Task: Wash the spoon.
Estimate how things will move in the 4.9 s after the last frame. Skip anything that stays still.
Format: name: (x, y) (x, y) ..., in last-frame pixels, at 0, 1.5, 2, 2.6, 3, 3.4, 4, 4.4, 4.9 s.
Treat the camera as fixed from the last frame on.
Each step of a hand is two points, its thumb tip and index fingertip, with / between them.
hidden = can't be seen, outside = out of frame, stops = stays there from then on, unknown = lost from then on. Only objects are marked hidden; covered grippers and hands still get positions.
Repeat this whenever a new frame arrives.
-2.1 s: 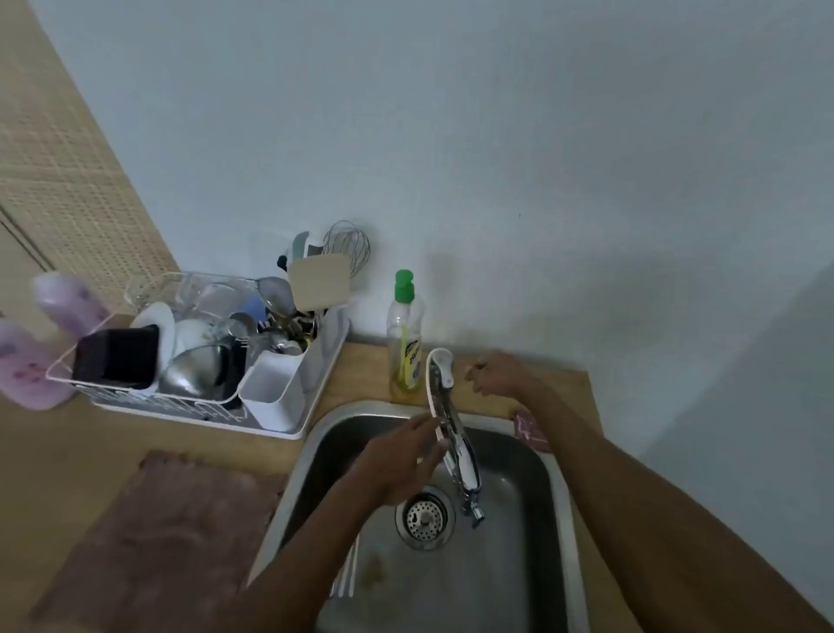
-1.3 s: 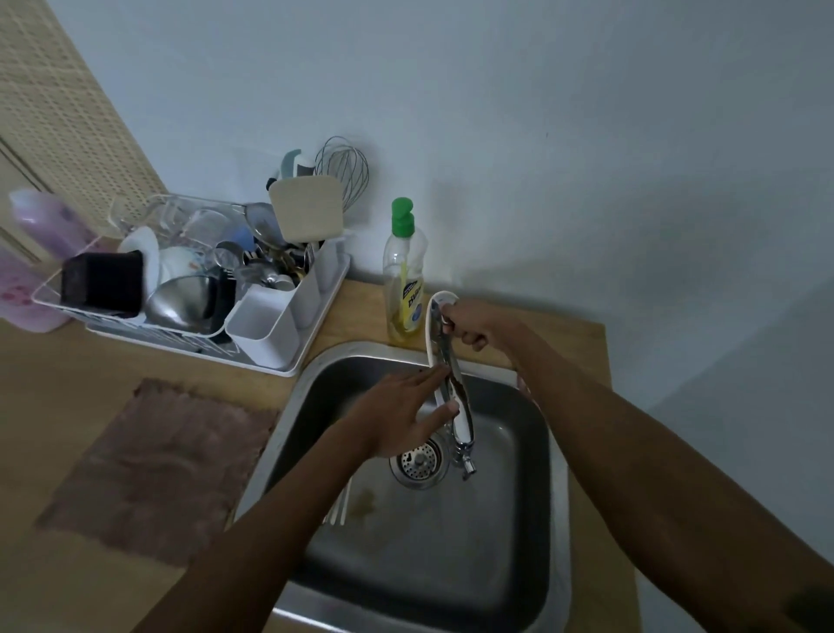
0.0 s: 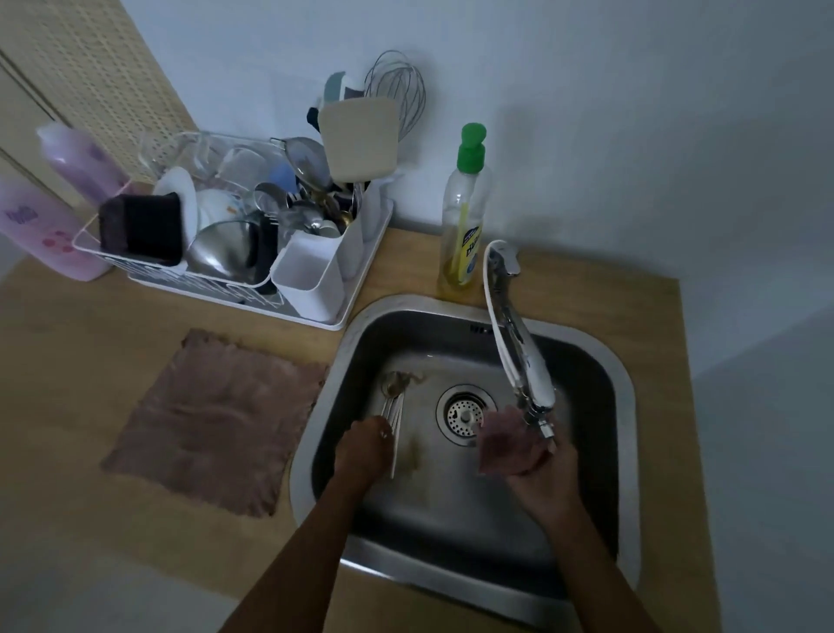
small pink scouring cloth: (508, 441) (454, 426) (473, 440) (476, 461) (483, 444) (487, 439) (496, 449) (499, 470) (474, 483)
long metal spoon: hidden (455, 453) (451, 440) (455, 445) (457, 443) (459, 438) (467, 451) (476, 466) (468, 466)
left hand: (387, 434)/(387, 435) (457, 451)/(445, 488) (449, 432)/(425, 445) (447, 435)/(429, 444) (449, 437)/(430, 451) (452, 429)/(432, 444) (457, 446)/(443, 474) (466, 465)/(461, 501) (460, 482)/(462, 507)
right hand: (538, 409)/(511, 405) (474, 416)/(462, 412) (488, 424)/(476, 438) (483, 441)/(473, 442) (498, 424)/(484, 428) (501, 413)/(488, 408) (508, 418)/(490, 417) (515, 421)/(493, 428) (492, 445)/(482, 423)

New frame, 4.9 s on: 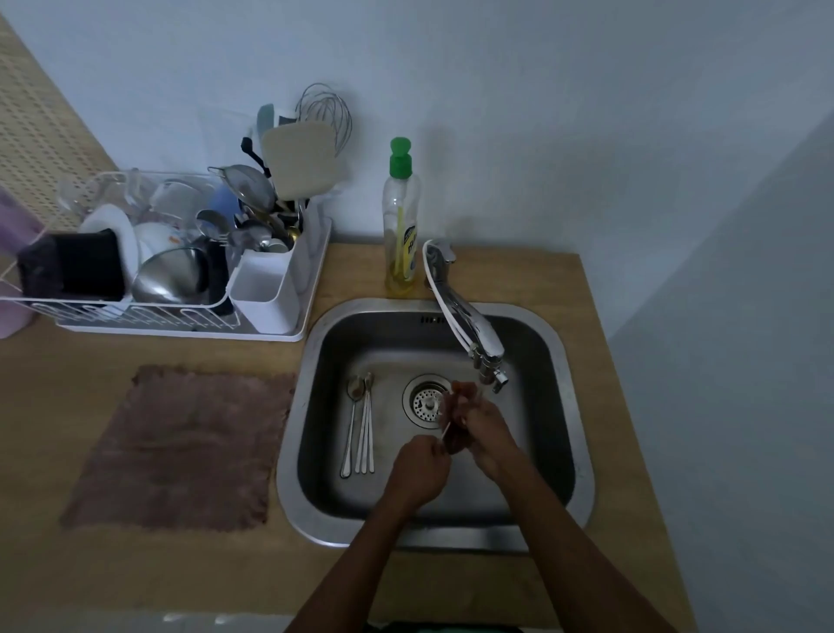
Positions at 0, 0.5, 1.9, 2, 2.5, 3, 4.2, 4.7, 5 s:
small pink scouring cloth: (455, 426) (460, 422) (459, 412) (466, 414) (471, 410) (471, 410) (474, 407) (470, 416) (475, 403)
long metal spoon: (444, 432) (454, 435) (452, 422) (457, 425) (463, 426) (464, 425) (469, 425) (462, 437) (497, 444)
left hand: (440, 448)/(445, 468) (450, 448)/(465, 465) (444, 435)/(460, 448) (445, 435)/(457, 460) (455, 437)/(465, 460) (455, 437)/(463, 460) (458, 440)/(467, 467) (459, 457)/(472, 481) (436, 388)/(441, 396)
right hand: (460, 411)/(449, 394) (464, 403)/(453, 396) (462, 391)/(450, 389) (468, 391)/(456, 389) (468, 392)/(464, 390) (470, 398)/(461, 390) (471, 395)/(464, 389) (459, 395)/(450, 392) (469, 384)/(454, 393)

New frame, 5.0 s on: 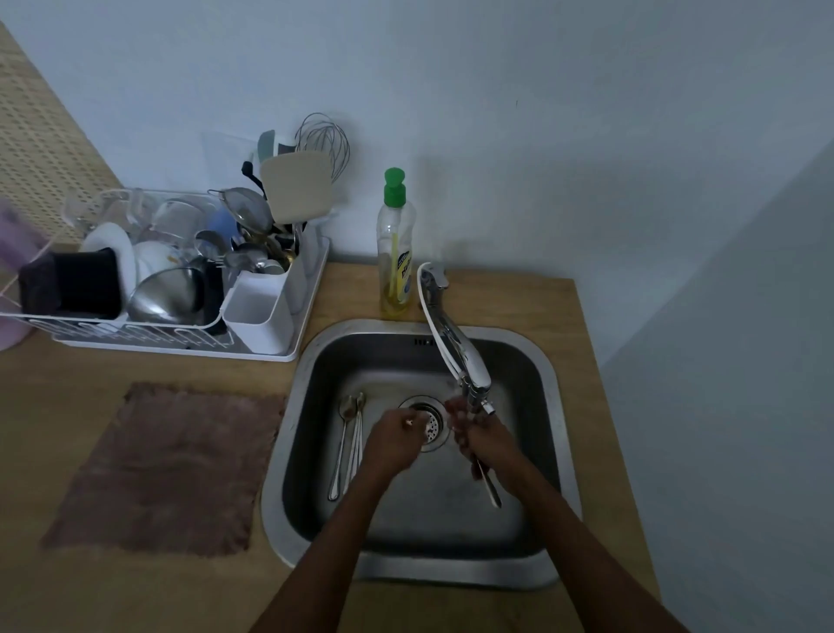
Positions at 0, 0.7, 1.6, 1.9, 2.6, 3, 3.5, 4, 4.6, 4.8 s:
small pink scouring cloth: (464, 429) (453, 421) (459, 425) (445, 431) (460, 422) (449, 428) (455, 444) (464, 454) (449, 437) (446, 441)
long metal spoon: (485, 472) (452, 426) (438, 446) (425, 449) (437, 449) (433, 449) (460, 454) (424, 392) (437, 447) (433, 454)
left hand: (425, 413)/(430, 422) (429, 389)/(428, 393) (412, 465)/(412, 473) (400, 473)/(402, 475) (408, 468)/(397, 491) (412, 467)/(399, 495) (450, 383)/(446, 399) (396, 358)/(400, 359) (426, 463)/(419, 486) (426, 467)/(421, 492)
right hand: (458, 410)/(443, 419) (443, 414)/(438, 421) (467, 402)/(459, 393) (456, 407)/(441, 407) (467, 405)/(460, 396) (456, 410)/(440, 410) (447, 416)/(443, 433) (455, 424)/(445, 438) (459, 415)/(446, 412) (457, 420)/(445, 418)

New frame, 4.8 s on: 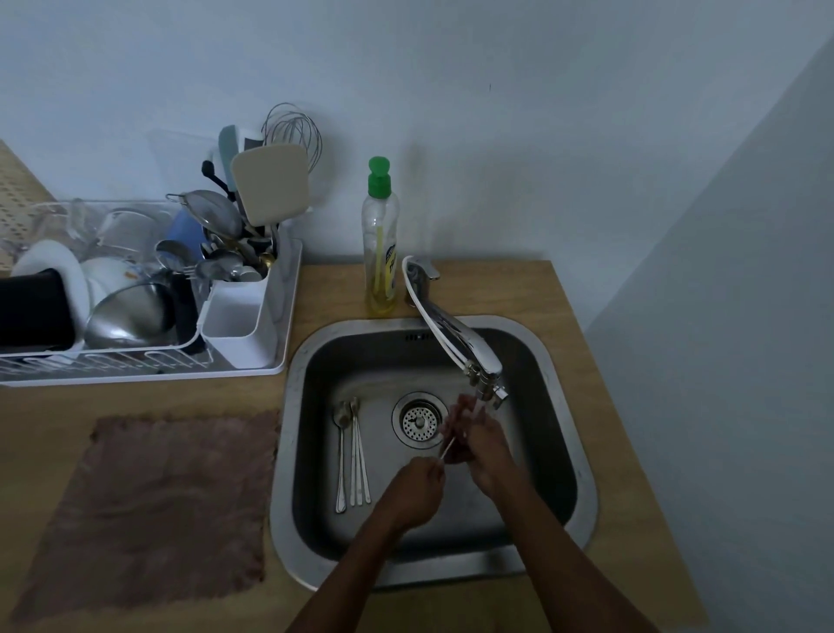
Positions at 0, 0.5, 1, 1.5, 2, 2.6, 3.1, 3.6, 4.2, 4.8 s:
small pink scouring cloth: (456, 435) (454, 425) (459, 430) (449, 431) (462, 427) (471, 427) (487, 444) (479, 415) (484, 416) (458, 412)
long metal spoon: (447, 449) (444, 444) (445, 443) (446, 449) (453, 440) (482, 457) (460, 412) (429, 403) (434, 427) (440, 448)
left hand: (441, 463)/(441, 490) (437, 460)/(440, 488) (441, 448)/(442, 481) (440, 471)/(451, 494) (442, 457)/(453, 484) (416, 429)/(423, 439) (433, 374)/(429, 375) (380, 424)/(378, 416) (399, 468)/(391, 467) (411, 486)/(405, 487)
right hand: (463, 412)/(452, 411) (460, 414)/(448, 403) (459, 408)/(456, 407) (455, 404)/(446, 402) (457, 405)/(451, 405) (460, 402)/(448, 401) (464, 418)/(462, 438) (483, 386)/(464, 399) (513, 400)/(484, 393) (467, 389)/(453, 389)

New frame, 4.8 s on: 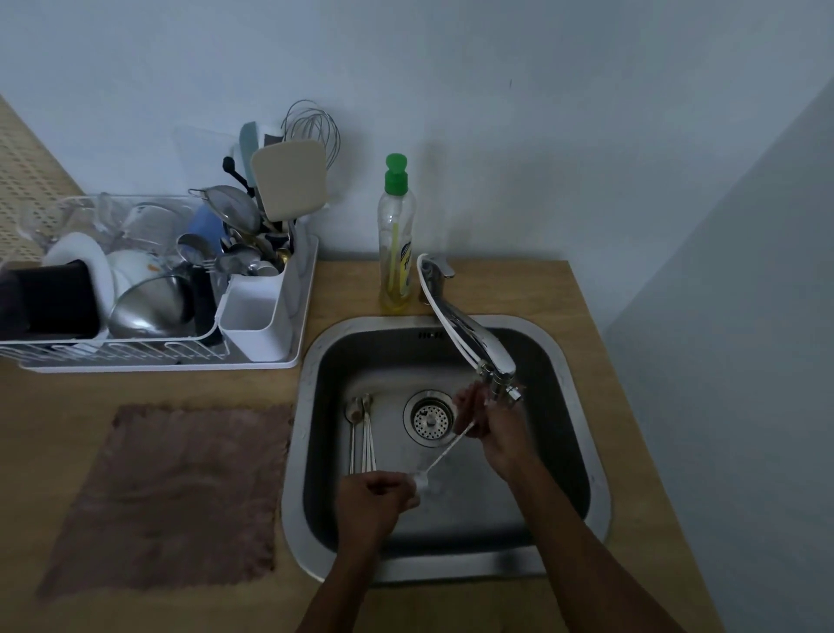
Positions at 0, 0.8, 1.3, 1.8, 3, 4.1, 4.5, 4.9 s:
small pink scouring cloth: (469, 412) (473, 433) (495, 442) (490, 408) (480, 403) (459, 471) (449, 462) (460, 459)
long metal spoon: (451, 448) (478, 444) (450, 384) (456, 424) hidden (233, 489) stops
left hand: (420, 485)/(415, 485) (415, 437)/(422, 438) (419, 354)/(421, 356) (420, 421)/(420, 436) (396, 459)/(402, 466) (277, 427)/(278, 445) (362, 438)/(355, 431) (362, 446)/(353, 436)
right hand: (479, 389)/(465, 389) (474, 402)/(461, 418) (482, 412)/(472, 422) (495, 402)/(482, 402) (474, 399)/(467, 393) (452, 430)/(461, 436) (466, 446)/(463, 427) (477, 444)/(482, 421)

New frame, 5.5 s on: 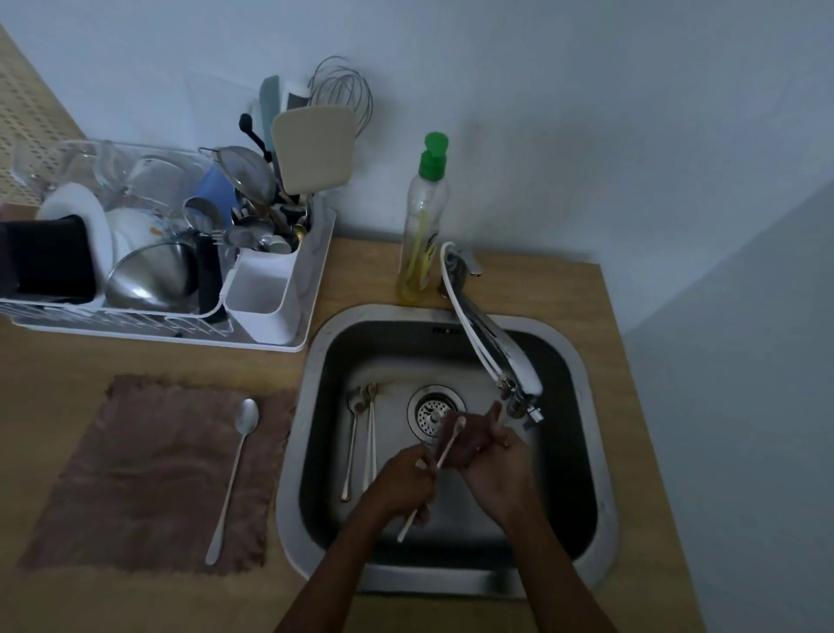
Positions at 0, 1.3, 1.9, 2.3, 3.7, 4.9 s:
long metal spoon: (434, 471) (452, 453) (443, 454) (441, 449) (487, 467) (477, 478)
left hand: (424, 479)/(433, 476) (444, 456)/(442, 496) (430, 456)/(413, 489) (431, 454)/(413, 488) (476, 487)/(474, 500) (469, 527)/(480, 528)
right hand: (485, 421)/(470, 411) (461, 421)/(448, 415) (466, 436)/(456, 430) (469, 423)/(468, 434) (494, 411)/(475, 414) (479, 416)/(463, 427)

